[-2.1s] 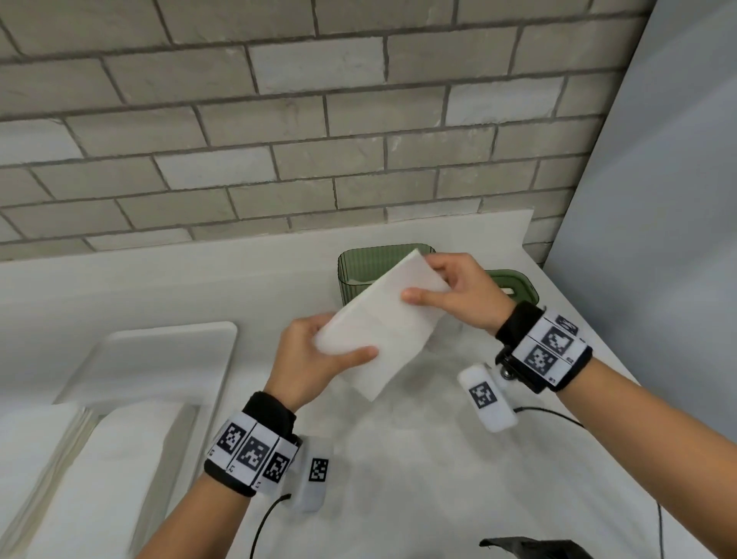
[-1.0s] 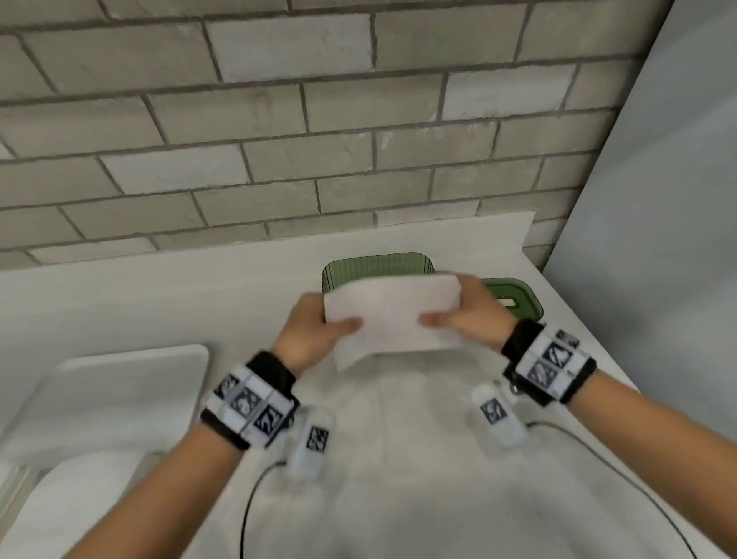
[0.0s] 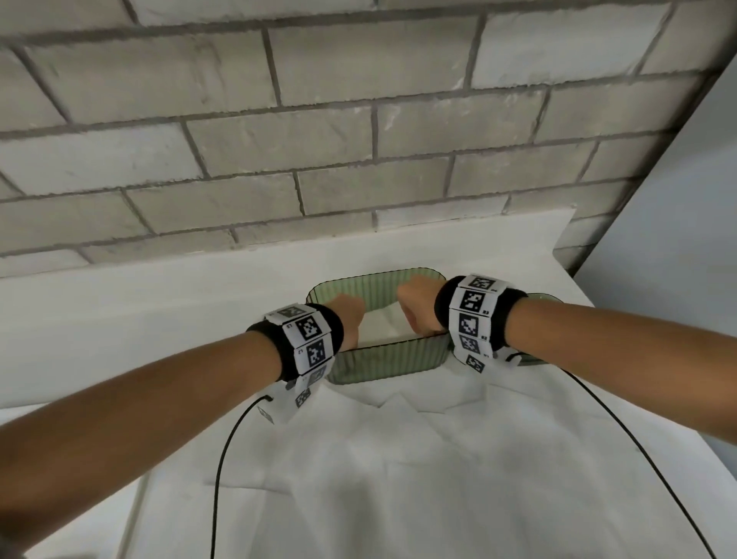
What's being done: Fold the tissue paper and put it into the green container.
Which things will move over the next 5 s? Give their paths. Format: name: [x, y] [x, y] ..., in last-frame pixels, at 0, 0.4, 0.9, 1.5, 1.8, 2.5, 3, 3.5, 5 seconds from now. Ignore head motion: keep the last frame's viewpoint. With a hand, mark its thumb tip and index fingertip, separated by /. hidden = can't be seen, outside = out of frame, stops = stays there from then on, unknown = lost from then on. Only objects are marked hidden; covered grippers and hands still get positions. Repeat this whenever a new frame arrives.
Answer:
white tissue paper: [383, 327] [382, 325] [385, 335] [390, 378] stops
white tissue paper: hidden hidden hidden [419, 513] [438, 542] [463, 522] [438, 507] [361, 556] [471, 511]
left hand: [346, 329]/[350, 332] [344, 331]/[345, 326] [371, 319]/[345, 343] [411, 511]/[385, 463] outside/[397, 463] [427, 529]/[436, 486] [372, 496]/[384, 455] [340, 516]/[323, 482] [349, 400]/[380, 393]
right hand: [424, 322]/[422, 324] [413, 323]/[420, 327] [379, 315]/[405, 329] [442, 531]/[427, 493] [476, 547]/[441, 514] outside/[446, 490] [494, 533]/[477, 461] [554, 483]/[531, 443] [515, 435]/[504, 409]

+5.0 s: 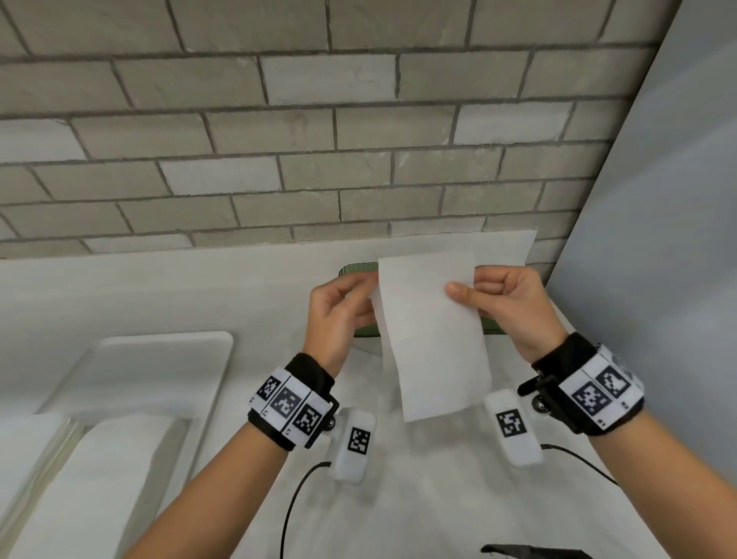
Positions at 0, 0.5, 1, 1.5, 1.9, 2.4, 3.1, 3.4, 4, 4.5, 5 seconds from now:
white tissue paper: [431, 334] [421, 313] [376, 326] [302, 336] [295, 347] [317, 313] [359, 300] [363, 307] [315, 332] [314, 343] [318, 336]
left hand: [372, 282]/[388, 280] [388, 283]/[381, 276] [348, 285]/[330, 266] [283, 311]/[277, 289] [276, 321]/[270, 302] [298, 313]/[291, 286] [325, 283]/[318, 267] [332, 291]/[319, 267] [283, 305]/[276, 291] [284, 317]/[278, 297] [295, 311]/[293, 296]
right hand: [451, 290]/[450, 287] [442, 290]/[442, 286] [410, 363]/[414, 316] [409, 404]/[401, 377] [392, 409]/[352, 379] [359, 331]/[358, 323] [387, 279]/[384, 276] [384, 275]/[390, 264] [415, 416]/[398, 394] [378, 407]/[382, 393] [381, 394]/[374, 388]

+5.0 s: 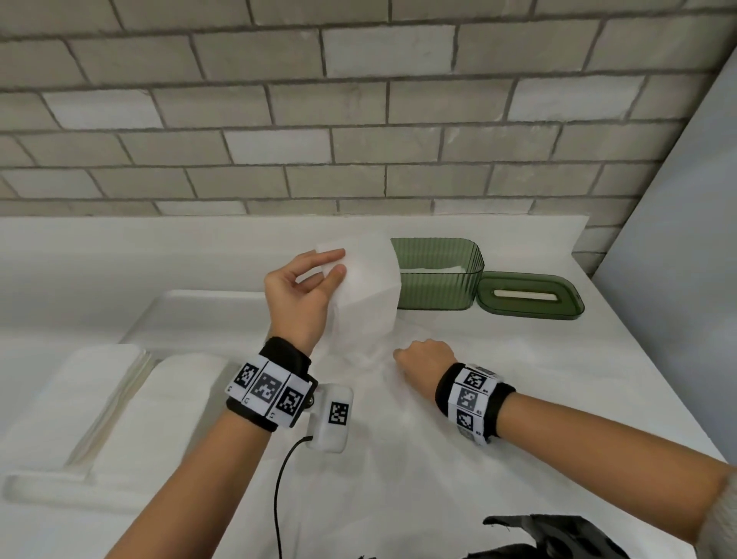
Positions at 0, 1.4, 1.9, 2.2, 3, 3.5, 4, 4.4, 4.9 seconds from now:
white tissue paper: [362, 294] [397, 284] [438, 292] [437, 285] [426, 277] [425, 315] [428, 332] [424, 305] [429, 241]
left hand: [342, 269]/[341, 255] [357, 243]/[363, 235] [398, 230]/[416, 250] [417, 257]/[422, 247] [409, 253]/[401, 233] [396, 345]/[393, 323] [413, 335]/[411, 327] [402, 315]/[398, 306] [393, 241]/[393, 210]
right hand: [414, 360]/[407, 355] [481, 241]/[483, 236] [481, 262]/[489, 264] [456, 247]/[449, 235] [440, 241]/[451, 220] [446, 311]/[451, 295] [441, 346]/[448, 325] [451, 314]/[451, 293] [454, 236]/[458, 221]

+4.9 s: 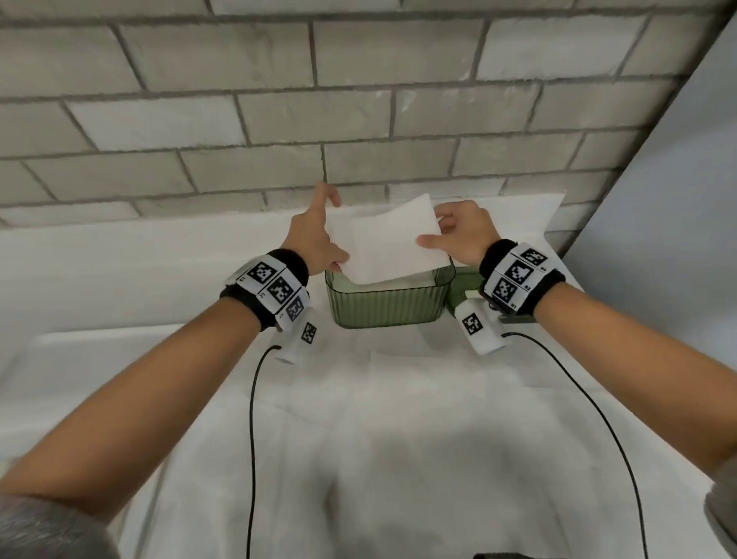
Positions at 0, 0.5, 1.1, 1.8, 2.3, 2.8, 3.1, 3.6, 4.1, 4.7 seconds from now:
white tissue paper: [386, 242] [387, 279] [388, 287] [387, 285] [380, 294] stops
white tissue paper: hidden hidden hidden hidden hidden hidden [308, 451] [308, 451] [291, 407] [365, 474]
left hand: [340, 254]/[336, 213] [355, 285]/[358, 281] [359, 289]/[354, 293] [361, 286]/[360, 284] [357, 299]/[349, 313] [319, 328]/[334, 315] [283, 490]/[306, 402] [288, 467]/[291, 407] [277, 395]/[236, 380] [322, 391]/[319, 349]
right hand: [417, 240]/[420, 219] [422, 283]/[419, 283] [420, 285]/[426, 286] [410, 290]/[417, 295] [404, 298]/[411, 310] [396, 321]/[375, 303] [398, 447]/[371, 426] [436, 463]/[407, 418] [417, 377]/[418, 374] [350, 387]/[357, 366]

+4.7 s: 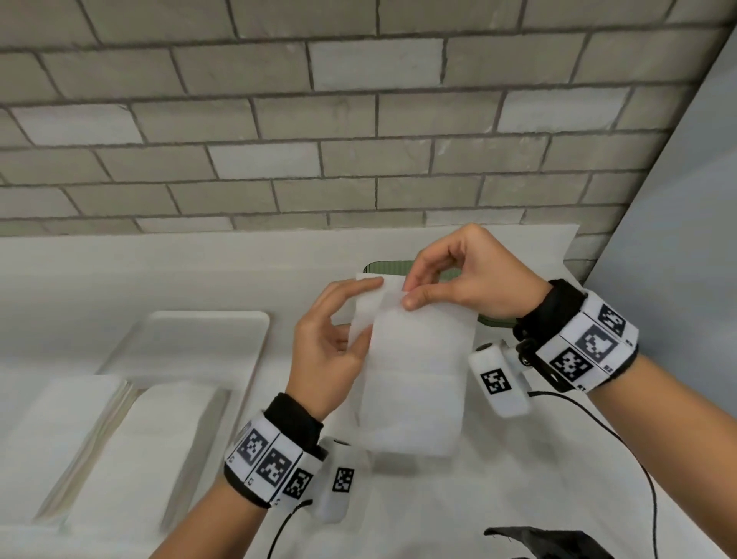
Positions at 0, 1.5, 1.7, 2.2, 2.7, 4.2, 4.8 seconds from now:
white tissue paper: [409, 363] [207, 438] [205, 438] [212, 429] [230, 370] [341, 346] [354, 358]
left hand: [380, 318]/[381, 285] [189, 399]/[167, 377] [189, 404]/[168, 387] [196, 390]/[179, 369] [208, 327]/[229, 315] [330, 348]/[318, 331] [310, 283]/[326, 287]
right hand: [401, 305]/[406, 295] [338, 460]/[330, 419] [338, 458]/[336, 439] [328, 454]/[321, 437] [331, 332]/[322, 326] [372, 275]/[374, 271] [352, 295]/[361, 298]

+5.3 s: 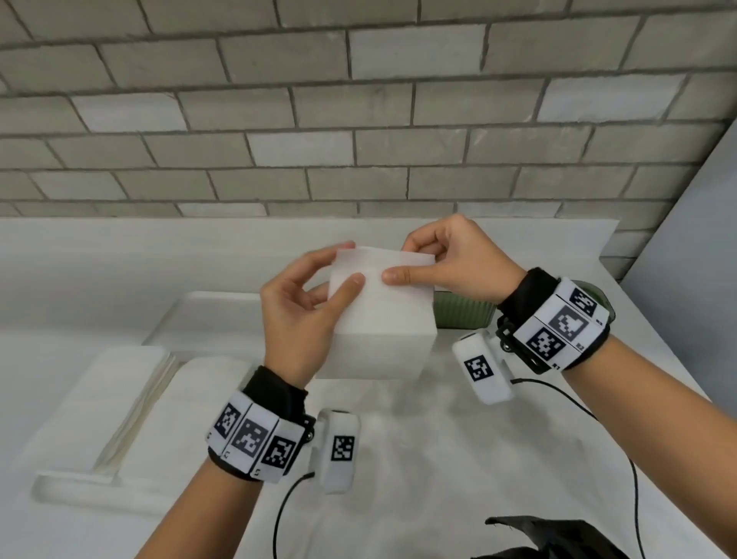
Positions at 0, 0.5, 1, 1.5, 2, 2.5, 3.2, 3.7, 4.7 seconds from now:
white tissue paper: [380, 313] [274, 323] [238, 370] [235, 366] [222, 372] [257, 347] [360, 345] [365, 355] [365, 338]
left hand: [357, 278]/[347, 256] [260, 309]/[246, 286] [237, 373]/[208, 331] [236, 369]/[208, 334] [220, 375]/[195, 342] [257, 355]/[232, 311] [303, 304]/[325, 331] [324, 299]/[330, 324] [316, 284]/[319, 266]
right hand: [383, 275]/[401, 276] [383, 423]/[376, 405] [342, 417]/[341, 398] [340, 443]/[323, 382] [341, 444]/[326, 384] [336, 388]/[332, 359] [351, 329]/[360, 272] [351, 324]/[367, 266] [362, 295]/[363, 263]

